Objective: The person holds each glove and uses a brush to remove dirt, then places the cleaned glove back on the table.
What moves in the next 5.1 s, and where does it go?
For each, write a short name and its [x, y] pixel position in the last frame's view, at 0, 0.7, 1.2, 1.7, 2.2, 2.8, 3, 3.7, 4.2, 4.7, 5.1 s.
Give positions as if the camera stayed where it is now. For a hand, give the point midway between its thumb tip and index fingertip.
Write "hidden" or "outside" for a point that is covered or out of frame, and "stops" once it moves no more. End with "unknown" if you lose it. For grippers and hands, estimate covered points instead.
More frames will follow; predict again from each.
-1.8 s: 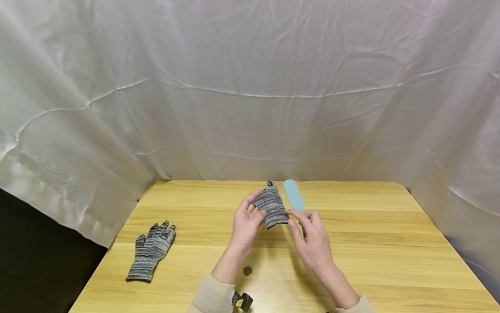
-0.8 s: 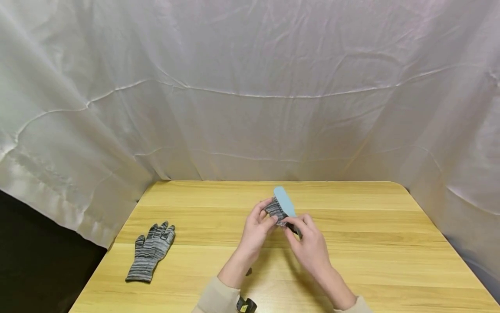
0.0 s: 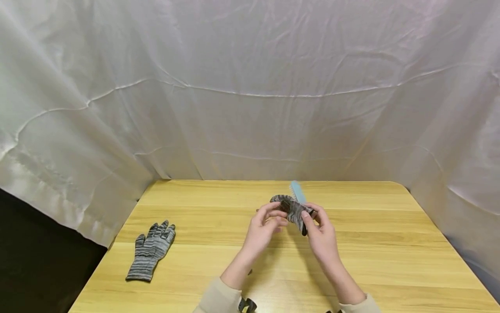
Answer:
gray striped knit glove: [292, 210] [289, 206] [281, 206] [281, 204] [275, 201] [268, 199] [267, 199] [269, 198] [270, 201] [271, 205] [271, 205]
light blue cleaning brush: [301, 199] [302, 197] [296, 200] [296, 203] [297, 205] [296, 205] [287, 210] [280, 215] [283, 213] [287, 211] [290, 210]
left hand: [282, 209] [287, 211] [279, 208] [280, 208] [272, 204] [265, 203] stops
right hand: [304, 209] [307, 208] [299, 213] [296, 214] [300, 211] [297, 211] [290, 216] [284, 220] [288, 219] [291, 216] [294, 214]

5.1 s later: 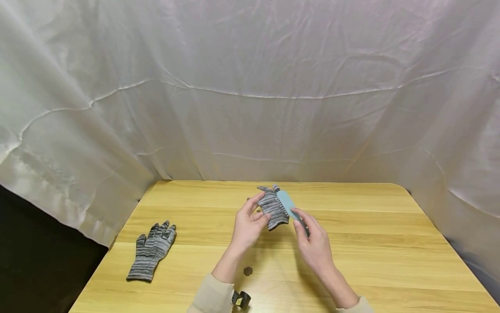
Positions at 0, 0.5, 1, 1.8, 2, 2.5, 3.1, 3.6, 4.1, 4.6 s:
light blue cleaning brush: [291, 210] [298, 208] [288, 210] [282, 215] [283, 214] [285, 213] [287, 212] [288, 211] [291, 210] [298, 209]
right hand: [295, 215] [300, 213] [293, 216] [286, 221] [287, 221] [290, 219] [292, 218] [293, 217] [296, 216] [301, 215]

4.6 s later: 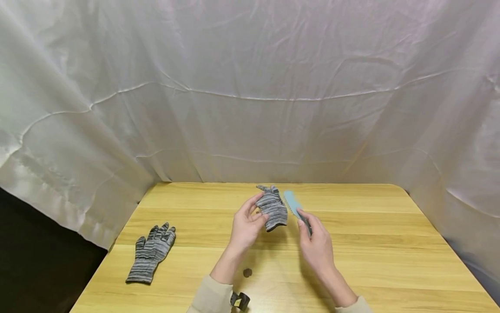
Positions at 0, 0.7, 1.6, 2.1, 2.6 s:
light blue cleaning brush: [297, 210] [284, 212] [281, 215] [283, 213] [288, 212]
right hand: [300, 216] [288, 220] [286, 222] [289, 220] [294, 217]

